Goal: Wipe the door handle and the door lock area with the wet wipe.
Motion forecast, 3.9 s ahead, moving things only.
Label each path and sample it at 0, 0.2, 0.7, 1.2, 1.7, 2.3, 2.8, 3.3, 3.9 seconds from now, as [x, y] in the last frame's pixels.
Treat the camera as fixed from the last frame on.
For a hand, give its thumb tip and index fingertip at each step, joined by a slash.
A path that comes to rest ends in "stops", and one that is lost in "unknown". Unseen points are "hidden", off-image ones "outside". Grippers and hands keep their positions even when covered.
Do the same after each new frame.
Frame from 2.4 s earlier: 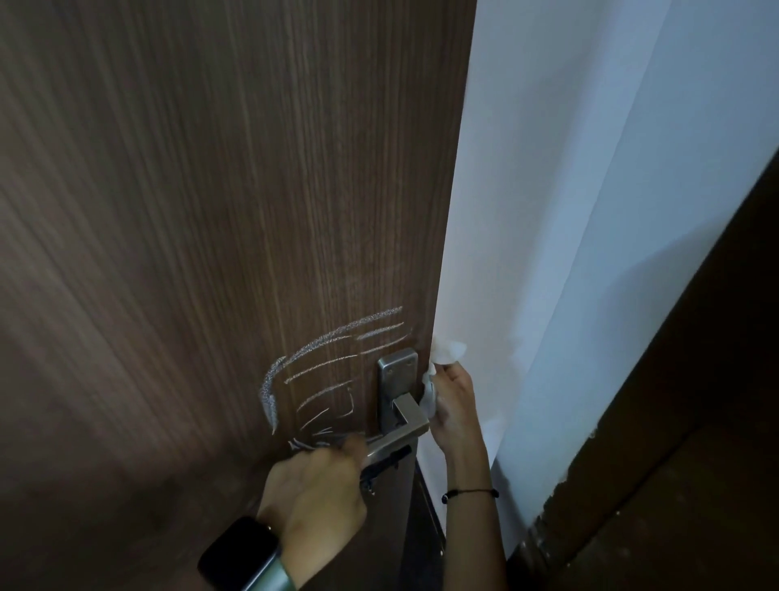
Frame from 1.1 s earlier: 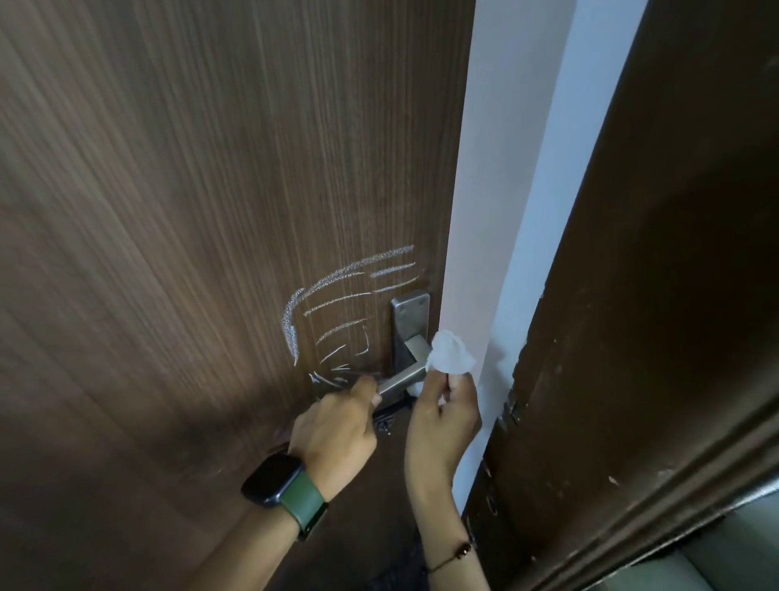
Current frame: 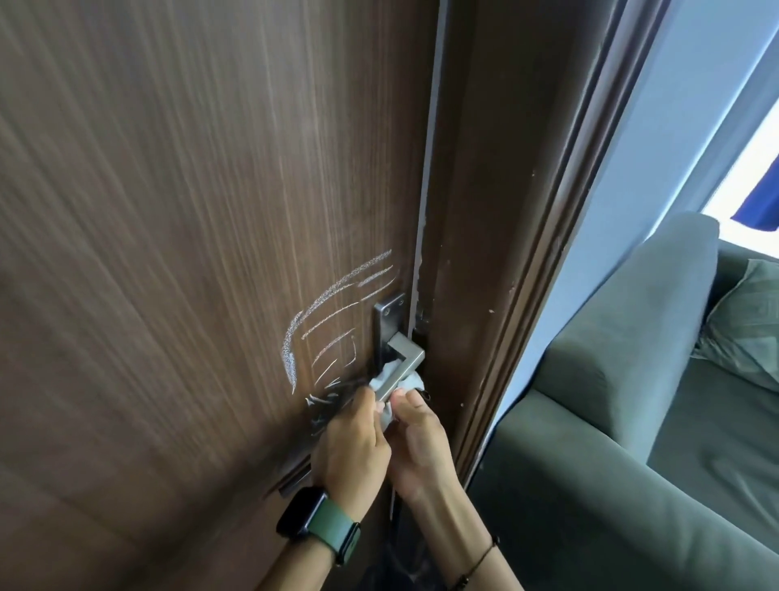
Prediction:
white wet wipe: [402, 384] [415, 398] [422, 407] [411, 440] [415, 458] [419, 297] [415, 282] [406, 279] [379, 297]
brown wooden door with silver lever handle and bolt: [217, 280] [253, 305] [279, 269] [205, 326] stops
left hand: [375, 403]/[377, 398] [385, 423]/[389, 416] [401, 407]/[396, 408] [404, 454]/[385, 426] [379, 465]/[411, 432] [368, 415]/[389, 364] [365, 379]/[379, 330] [335, 402]/[355, 348] [321, 403]/[338, 345]
right hand: [385, 395]/[377, 392] [397, 409]/[389, 402] [406, 413]/[398, 412] [437, 429]/[396, 436] [408, 449]/[415, 437] [426, 336]/[411, 299] [410, 341]/[399, 298] [397, 345]/[391, 289] [390, 369]/[370, 314]

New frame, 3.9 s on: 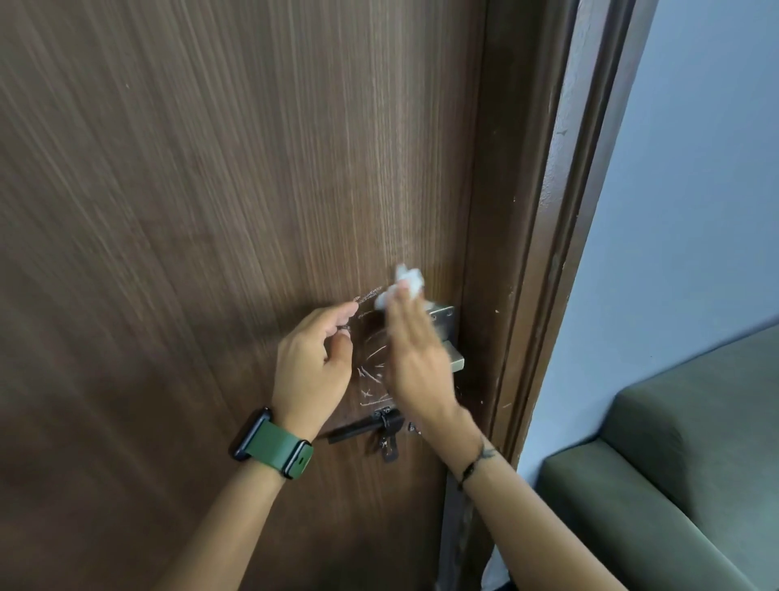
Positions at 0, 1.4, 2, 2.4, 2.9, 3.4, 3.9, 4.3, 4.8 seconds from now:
white wet wipe: [403, 284] [381, 290] [371, 337] [354, 352] [353, 350] [386, 317] [408, 316] [386, 333] [409, 335]
left hand: [339, 331]/[357, 300] [324, 359]/[343, 330] [318, 370]/[337, 343] [312, 371]/[329, 341] [308, 373]/[327, 344] [310, 371]/[331, 341] [319, 371]/[339, 340] [307, 375]/[328, 343] [310, 378]/[330, 347]
right hand: [401, 335]/[396, 296] [367, 343]/[379, 300] [368, 390]/[366, 351] [358, 399]/[351, 367] [361, 385]/[353, 365] [392, 347]/[385, 318] [414, 335]/[410, 311] [392, 355]/[386, 330] [423, 339]/[412, 340]

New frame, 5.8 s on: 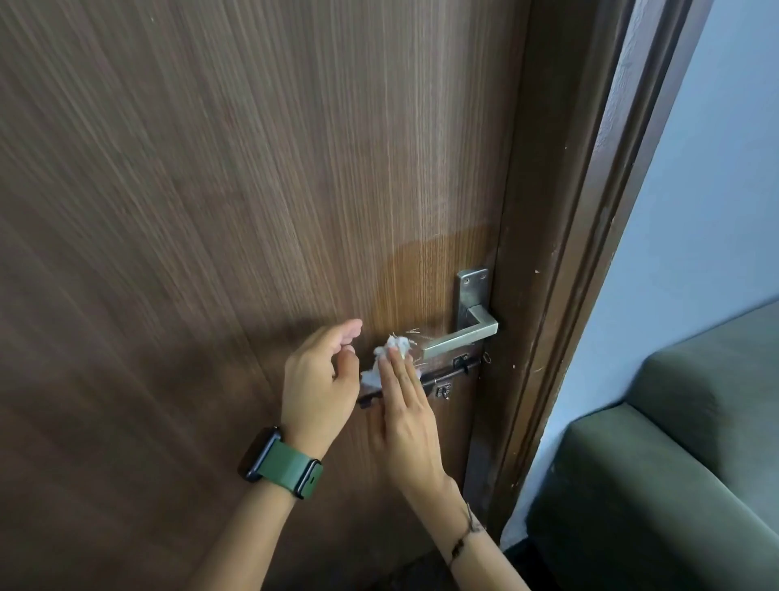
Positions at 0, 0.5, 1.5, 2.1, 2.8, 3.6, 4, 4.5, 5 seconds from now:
white wet wipe: [389, 357] [411, 339] [446, 312] [424, 370] [446, 362] [414, 362] [461, 359] [440, 356] [465, 355]
left hand: [342, 346]/[361, 319] [343, 343]/[361, 318] [358, 342]/[377, 316] [368, 348]/[387, 324] [378, 358]/[396, 333] [391, 372]/[409, 346] [378, 379]/[396, 354] [357, 383]/[374, 360] [371, 383]/[387, 361]
right hand: [381, 397]/[383, 355] [370, 393]/[401, 352] [413, 353]/[441, 318] [386, 408]/[405, 373] [429, 394]/[428, 374] [396, 400]/[393, 370] [463, 375]/[472, 343] [428, 380]/[427, 371] [475, 353]/[481, 345]

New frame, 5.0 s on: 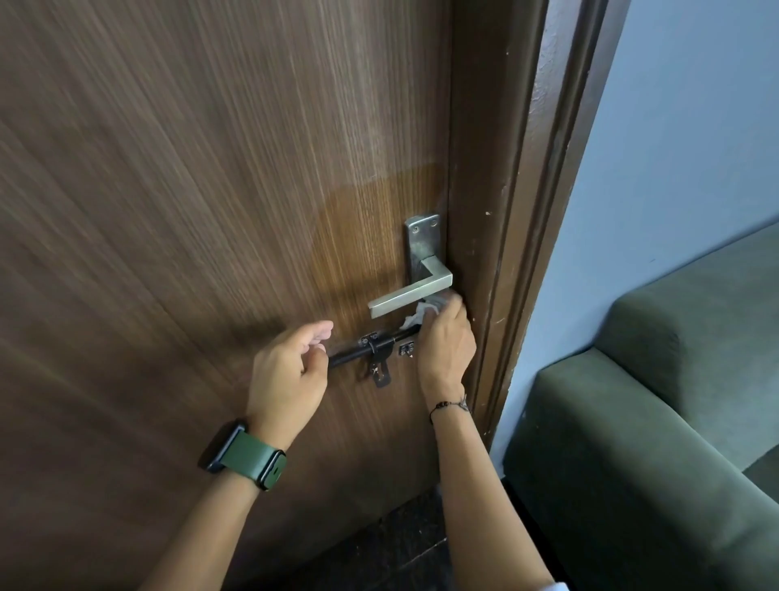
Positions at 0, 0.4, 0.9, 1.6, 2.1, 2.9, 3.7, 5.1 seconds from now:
white wet wipe: [425, 310] [378, 325] [403, 312] [396, 297] [375, 330] [355, 321] [344, 209] [388, 249]
left hand: [313, 346]/[331, 321] [313, 343]/[332, 318] [328, 341]/[346, 314] [321, 347]/[340, 323] [327, 343]/[346, 321] [318, 348]/[338, 322] [305, 308]/[309, 288] [301, 360]/[316, 323]
right hand: [435, 308]/[441, 298] [393, 315]/[392, 320] [399, 325]/[419, 299] [386, 321]/[396, 293] [379, 349]/[379, 319] [361, 314]/[355, 304] [341, 252]/[332, 213] [350, 300]/[379, 255]

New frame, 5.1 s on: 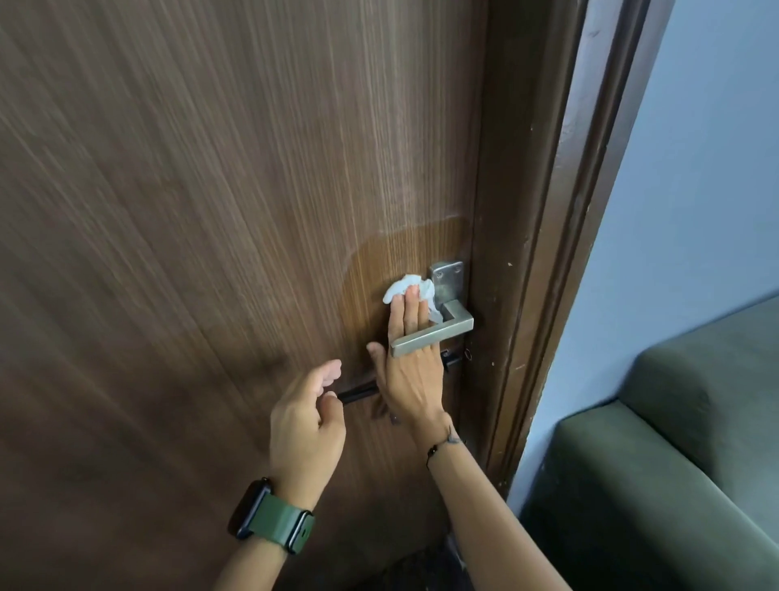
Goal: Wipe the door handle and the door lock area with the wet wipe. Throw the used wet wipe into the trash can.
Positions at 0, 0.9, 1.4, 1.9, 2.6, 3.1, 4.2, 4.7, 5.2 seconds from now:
white wet wipe: [413, 291] [453, 342] [394, 317] [400, 276] [430, 242] [379, 365] [411, 388] [42, 572] outside
left hand: [324, 394]/[341, 359] [325, 414]/[343, 382] [317, 414]/[337, 379] [292, 399]/[314, 349] [291, 411]/[316, 360] [282, 422]/[303, 367] [369, 417]/[374, 376] [41, 565]/[17, 555] unknown
right hand: [373, 338]/[403, 296] [417, 359]/[440, 337] [340, 359]/[378, 329] [344, 301]/[384, 269] [395, 278]/[413, 253] [345, 430]/[373, 387] [418, 392]/[416, 376] [44, 586]/[10, 555] outside

